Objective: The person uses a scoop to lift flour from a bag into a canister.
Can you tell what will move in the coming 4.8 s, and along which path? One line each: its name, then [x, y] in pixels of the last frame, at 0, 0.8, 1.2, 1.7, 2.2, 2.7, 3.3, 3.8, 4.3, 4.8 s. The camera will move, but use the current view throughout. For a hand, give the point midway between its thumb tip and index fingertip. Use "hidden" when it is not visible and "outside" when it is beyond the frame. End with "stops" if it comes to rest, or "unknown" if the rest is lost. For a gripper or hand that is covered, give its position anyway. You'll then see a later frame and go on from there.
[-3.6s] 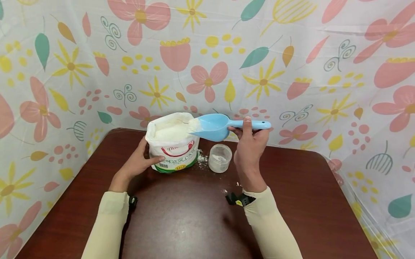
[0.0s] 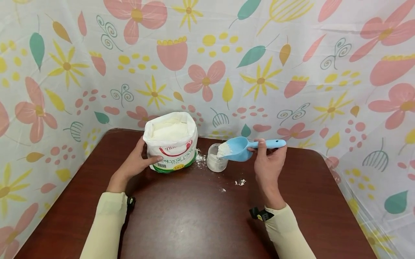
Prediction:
light blue plastic scoop: [244, 147] [242, 147] [240, 147] [237, 146] [234, 145] [230, 143] [231, 142] [235, 141] [236, 138] [234, 133]
right hand: [272, 138] [264, 136] [262, 135] [258, 135] [250, 131] [241, 128] [245, 126] [251, 124] [259, 122] [260, 117]

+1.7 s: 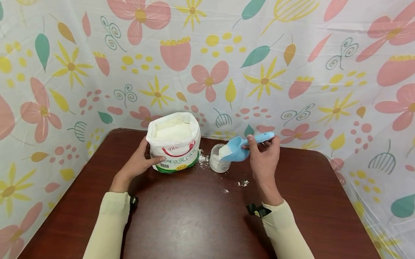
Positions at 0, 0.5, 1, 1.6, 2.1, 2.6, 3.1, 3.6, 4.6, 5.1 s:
light blue plastic scoop: [241, 147] [237, 146] [233, 144] [235, 143] [238, 142] [239, 139] [238, 134] [230, 128] [209, 119] [200, 118]
right hand: [262, 136] [254, 132] [245, 129] [248, 127] [255, 125] [263, 123] [263, 117] [257, 110] [232, 102] [216, 102]

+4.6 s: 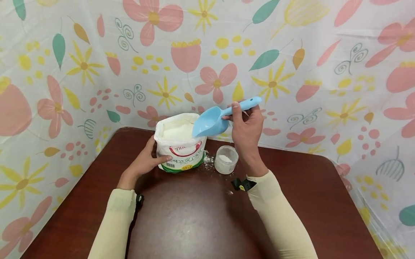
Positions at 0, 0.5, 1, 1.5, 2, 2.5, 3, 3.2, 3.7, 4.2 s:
light blue plastic scoop: [217, 120] [209, 119] [203, 121] [199, 123] stops
right hand: [240, 103] [225, 103] [215, 106] [208, 106] [208, 101] [208, 108] [209, 110] stops

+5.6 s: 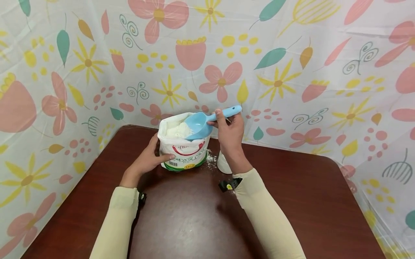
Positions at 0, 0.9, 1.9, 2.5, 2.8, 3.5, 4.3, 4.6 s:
light blue plastic scoop: [203, 124] [202, 123] [203, 120] [210, 119] [214, 119] [225, 122] [239, 129] [244, 135]
right hand: [225, 110] [229, 110] [234, 108] [241, 108] [246, 108] [259, 112] [276, 120] [280, 128]

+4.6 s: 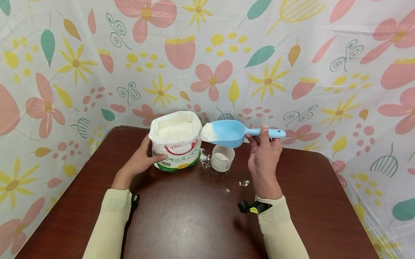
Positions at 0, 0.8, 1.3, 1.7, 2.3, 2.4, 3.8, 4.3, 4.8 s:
light blue plastic scoop: [235, 133] [246, 140] [253, 144] [255, 144] [253, 146] [253, 146] [248, 146] stops
right hand: [271, 125] [281, 133] [287, 136] [288, 137] [284, 138] [284, 139] [273, 135] [271, 134] [266, 133]

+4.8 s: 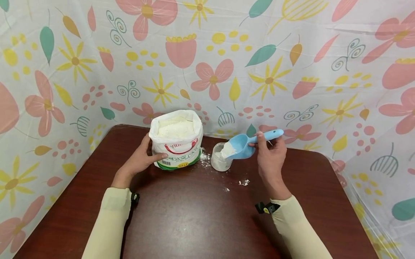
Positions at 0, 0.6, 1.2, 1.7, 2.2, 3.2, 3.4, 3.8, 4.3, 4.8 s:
light blue plastic scoop: [246, 145] [244, 144] [242, 143] [237, 142] [236, 142] [245, 141] [245, 140] [245, 138] [245, 134] [241, 126]
right hand: [267, 132] [262, 131] [256, 129] [249, 127] [247, 127] [263, 126] [263, 126] [267, 124] [268, 118] [265, 110]

